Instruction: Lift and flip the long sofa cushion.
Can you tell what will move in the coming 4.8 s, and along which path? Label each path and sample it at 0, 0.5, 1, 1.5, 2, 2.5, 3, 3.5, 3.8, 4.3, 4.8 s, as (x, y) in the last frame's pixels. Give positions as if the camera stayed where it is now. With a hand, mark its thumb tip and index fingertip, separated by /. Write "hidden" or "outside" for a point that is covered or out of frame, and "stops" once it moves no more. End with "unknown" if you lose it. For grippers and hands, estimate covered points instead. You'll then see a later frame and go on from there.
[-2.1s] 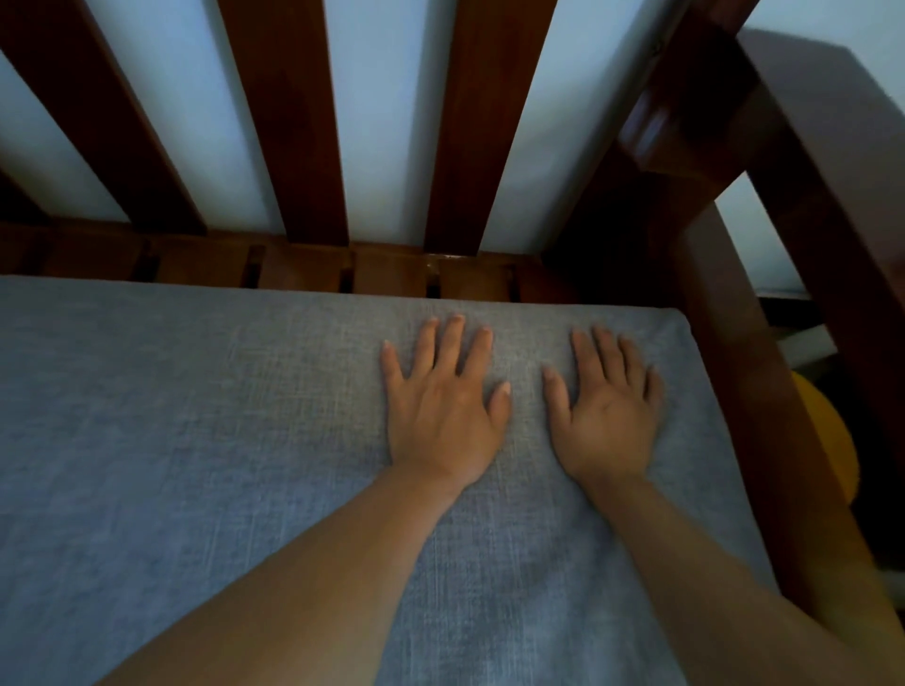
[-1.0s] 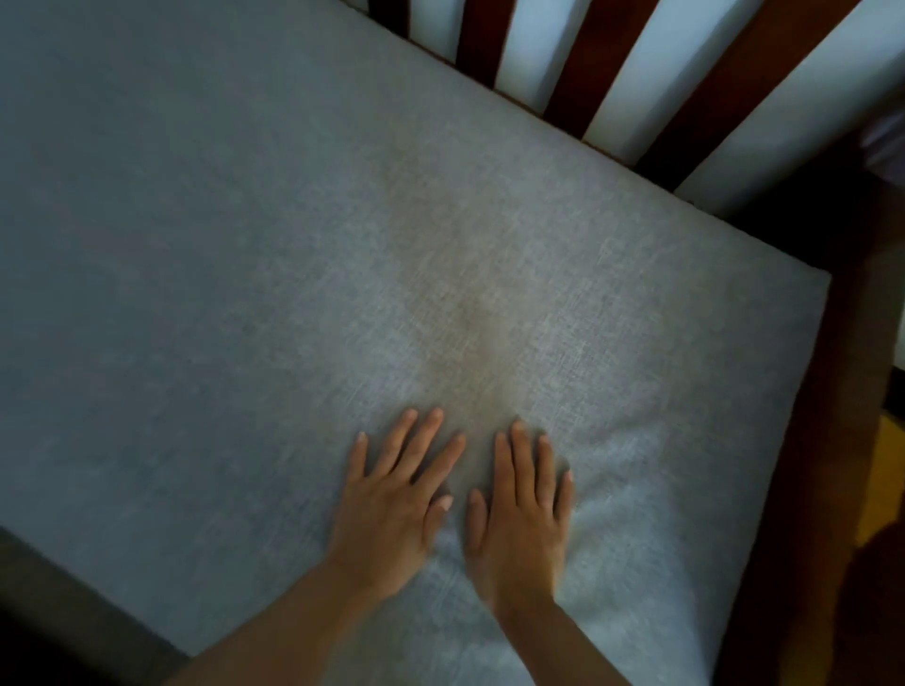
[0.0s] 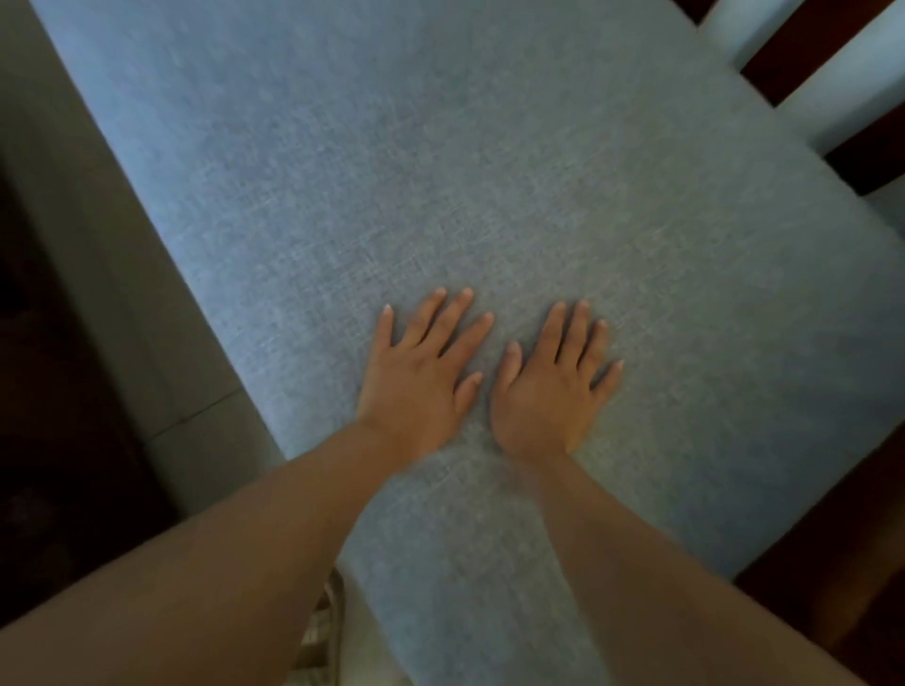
long grey sofa cushion: (424, 212) (424, 212) (471, 202) (460, 201) (486, 207) (479, 208) (452, 206) (430, 224) (422, 221) (399, 221) (417, 220)
left hand: (476, 370)/(478, 318) (411, 536)/(436, 475) (333, 504)/(387, 464) (324, 462)/(347, 459) (291, 464)/(300, 483) (244, 481)/(260, 505) (232, 500)/(261, 506) (143, 557)/(150, 584) (168, 610)/(211, 585) outside/(361, 619) outside/(356, 607)
right hand: (514, 343)/(564, 305) (461, 527)/(508, 469) (395, 588)/(462, 527) (384, 534)/(395, 512) (354, 552)/(345, 542) (333, 553)/(326, 528) (280, 586)/(274, 558) (216, 646)/(214, 600) outside/(275, 647) outside outside

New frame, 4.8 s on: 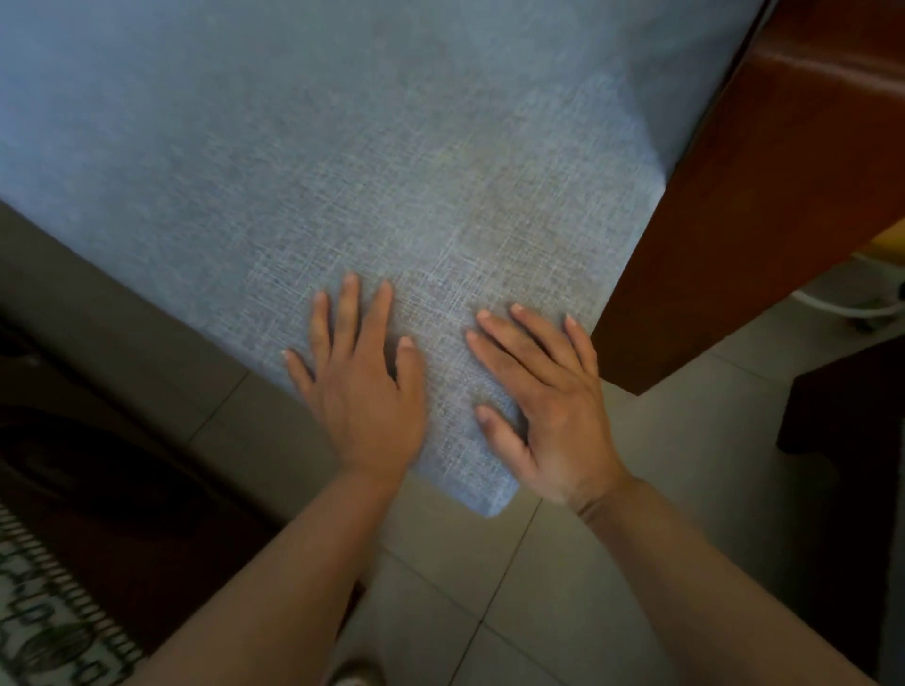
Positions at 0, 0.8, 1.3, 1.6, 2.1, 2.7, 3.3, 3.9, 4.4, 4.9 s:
long grey sofa cushion: (339, 141) (370, 296) (324, 335) (319, 338) (315, 309) (329, 316) (289, 327) (295, 337) (279, 316) (265, 331)
left hand: (407, 335)/(385, 281) (447, 386)/(458, 346) (501, 498)/(465, 419) (466, 486)/(448, 452) (457, 477)/(480, 475) (474, 444)/(490, 466) (437, 414)/(402, 440) (439, 425)/(405, 434) (423, 449)/(383, 436) (399, 457)/(372, 427)
right hand: (477, 391)/(473, 326) (516, 395)/(493, 348) (503, 480)/(520, 383) (457, 515)/(496, 447) (482, 437)/(506, 465) (492, 411)/(526, 436) (469, 430)/(491, 462) (456, 442)/(440, 474) (461, 484)/(441, 480) (451, 480)/(425, 462)

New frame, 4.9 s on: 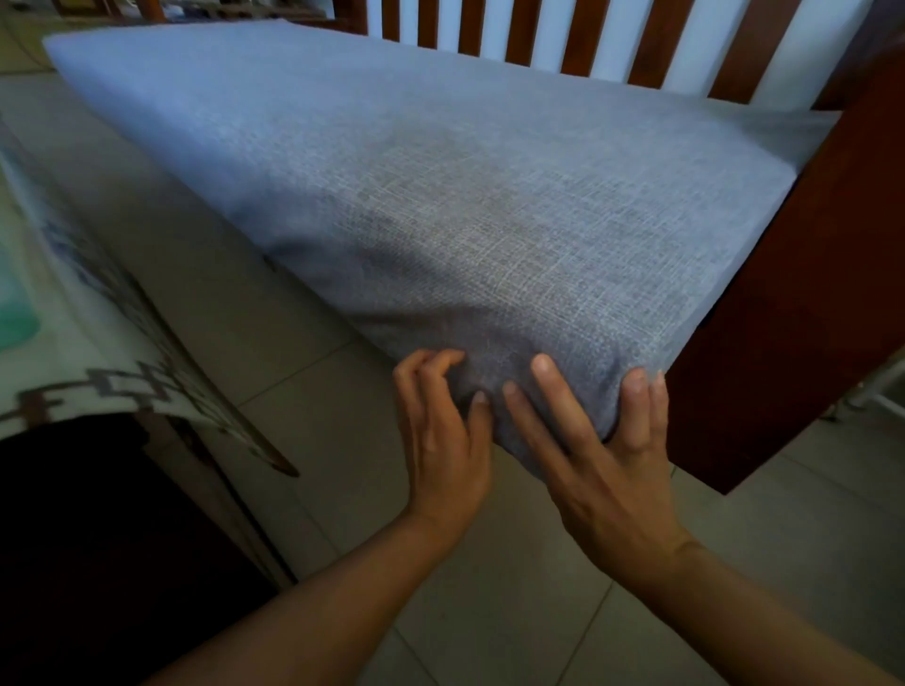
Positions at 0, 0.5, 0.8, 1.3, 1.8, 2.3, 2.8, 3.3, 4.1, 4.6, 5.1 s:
long grey sofa cushion: (410, 163) (407, 166) (402, 147) (415, 137) (427, 107) (449, 104) (499, 49) outside outside outside outside
left hand: (480, 392)/(456, 351) (494, 388)/(442, 306) (486, 365)/(475, 264) (508, 283)/(521, 221) (564, 390)/(554, 291) (555, 288)/(556, 218) (598, 219)/(611, 118) outside outside outside outside
right hand: (548, 418)/(527, 372) (542, 421)/(528, 366) (544, 430)/(520, 379) (542, 389)/(558, 329) (562, 354)/(585, 257) (576, 318)/(611, 229) (655, 187)/(665, 117) outside outside outside outside

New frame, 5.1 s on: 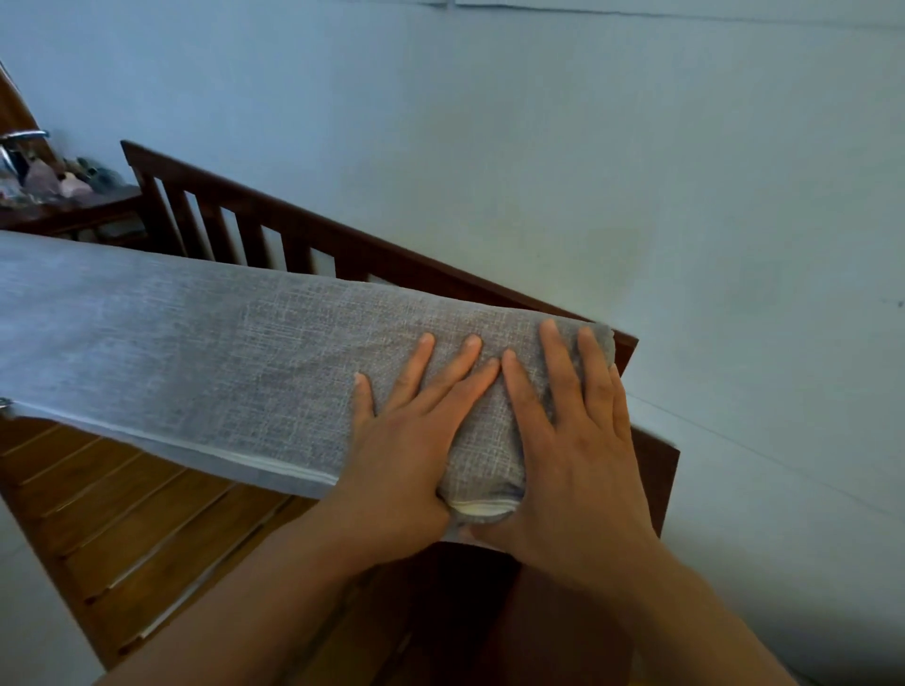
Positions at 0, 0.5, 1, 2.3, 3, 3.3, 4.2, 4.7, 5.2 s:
long grey sofa cushion: (254, 368) (258, 297) (302, 258) (304, 223) (246, 216) (231, 221) (178, 211) (113, 207) (79, 194)
left hand: (494, 492)/(500, 350) (477, 430)/(482, 298) (504, 330)/(491, 246) (497, 223)/(513, 199) (356, 226)/(363, 172) (320, 229)/(345, 162) (193, 197)/(210, 134) (93, 209)/(132, 149) (64, 175)/(52, 146)
right hand: (437, 513)/(508, 361) (477, 422)/(540, 290) (467, 354)/(536, 273) (556, 207)/(583, 205) (367, 203)/(407, 205) (366, 193)/(415, 197) (215, 205)/(239, 153) (157, 224)/(186, 171) (175, 202)/(153, 174)

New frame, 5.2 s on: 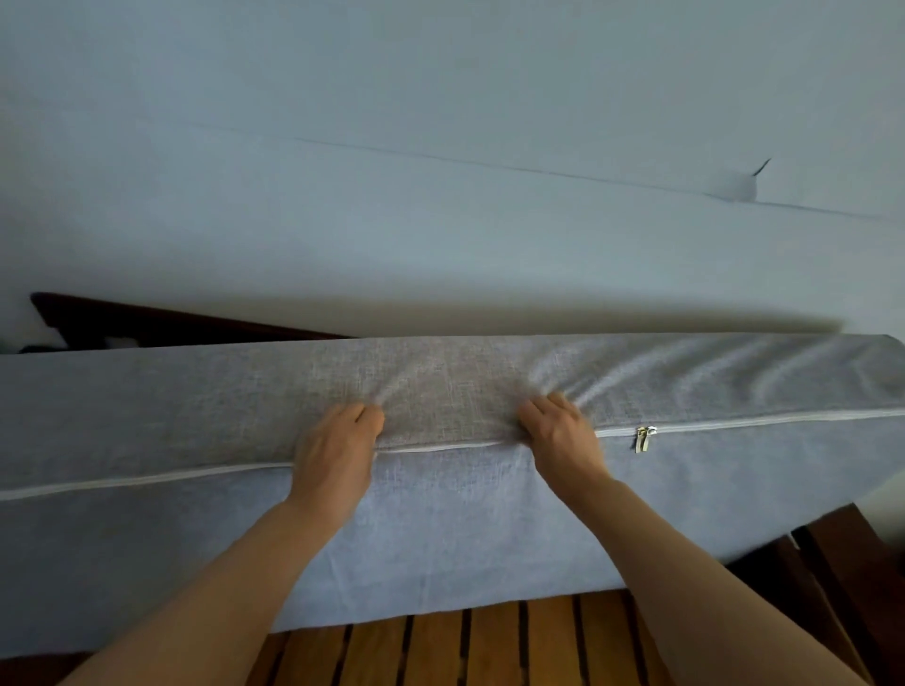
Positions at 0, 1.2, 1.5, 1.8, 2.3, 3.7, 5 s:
long grey sofa cushion: (431, 495) (400, 586) (377, 660) outside (367, 648) (334, 579) (382, 557)
left hand: (354, 470)/(368, 449) (333, 572)/(332, 586) (333, 619)/(321, 649) outside (248, 629)/(264, 556) (273, 556)/(258, 517) outside
right hand: (545, 455)/(531, 439) (579, 551)/(566, 541) (596, 659)/(569, 632) outside (419, 635)/(462, 542) (437, 585)/(466, 534) outside

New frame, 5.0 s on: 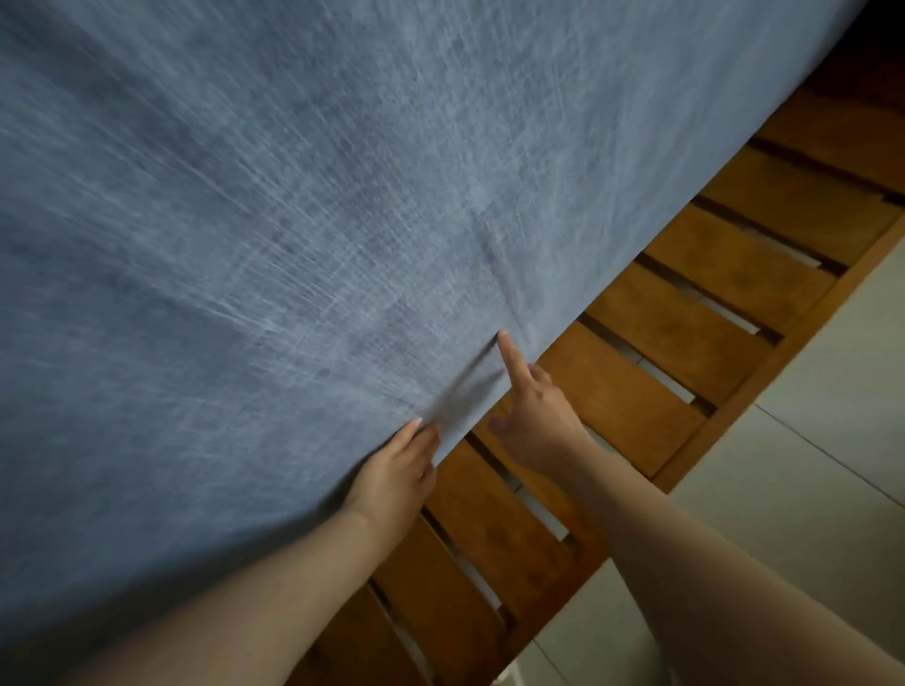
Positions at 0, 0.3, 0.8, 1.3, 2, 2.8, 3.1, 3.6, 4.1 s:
long grey sofa cushion: (325, 226) (360, 279) (347, 262) (327, 253) (327, 252) (293, 249) (282, 237) stops
left hand: (420, 500)/(450, 448) (412, 484)/(458, 441) (408, 458)/(444, 413) (376, 447)/(418, 396) (348, 409)/(396, 374) (341, 395)/(375, 356) (343, 389)/(372, 346) (294, 432)/(304, 365) (157, 553)/(106, 485)
right hand: (489, 411)/(505, 321) (456, 402)/(516, 321) (440, 377)/(477, 293) (428, 365)/(429, 283) (426, 347)/(408, 268) (415, 340)/(394, 261) (412, 348)/(393, 273) (362, 365)/(323, 280) (189, 465)/(104, 422)

